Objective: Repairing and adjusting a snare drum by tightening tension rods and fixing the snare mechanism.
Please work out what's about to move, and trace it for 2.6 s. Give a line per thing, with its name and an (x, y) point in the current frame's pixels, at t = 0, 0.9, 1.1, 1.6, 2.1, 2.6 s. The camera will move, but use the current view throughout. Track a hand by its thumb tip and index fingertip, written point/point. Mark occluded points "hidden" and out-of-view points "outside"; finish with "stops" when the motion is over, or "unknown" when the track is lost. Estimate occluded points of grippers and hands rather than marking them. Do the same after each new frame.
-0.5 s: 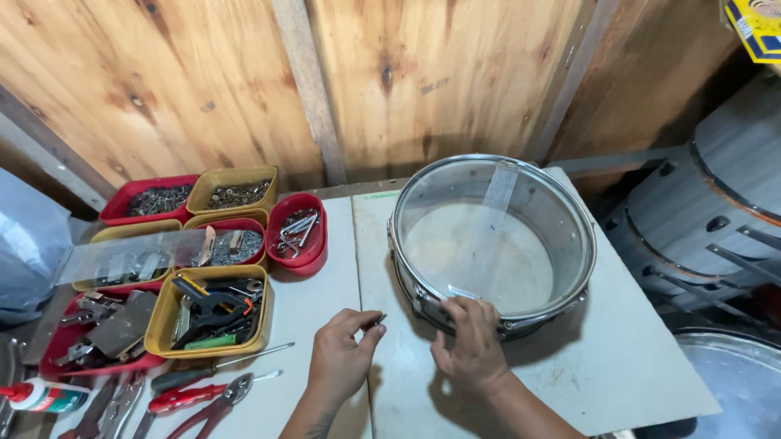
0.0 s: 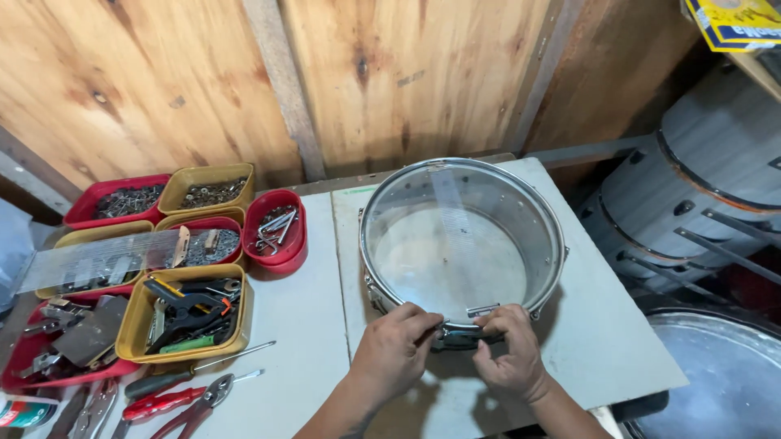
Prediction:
slim metal wrench: (454, 326) (427, 364) (450, 369) (443, 367) (428, 361) (423, 373)
left hand: (437, 331)/(442, 318) (382, 316)/(395, 326) (433, 383)/(437, 372) (439, 389)/(438, 368) (403, 388)/(409, 385) (353, 214)/(347, 226)
right hand: (482, 343)/(487, 334) (453, 378)/(451, 362) (471, 349)/(471, 328) (459, 335)/(454, 308) (415, 391)/(406, 369) (402, 409)/(412, 384)

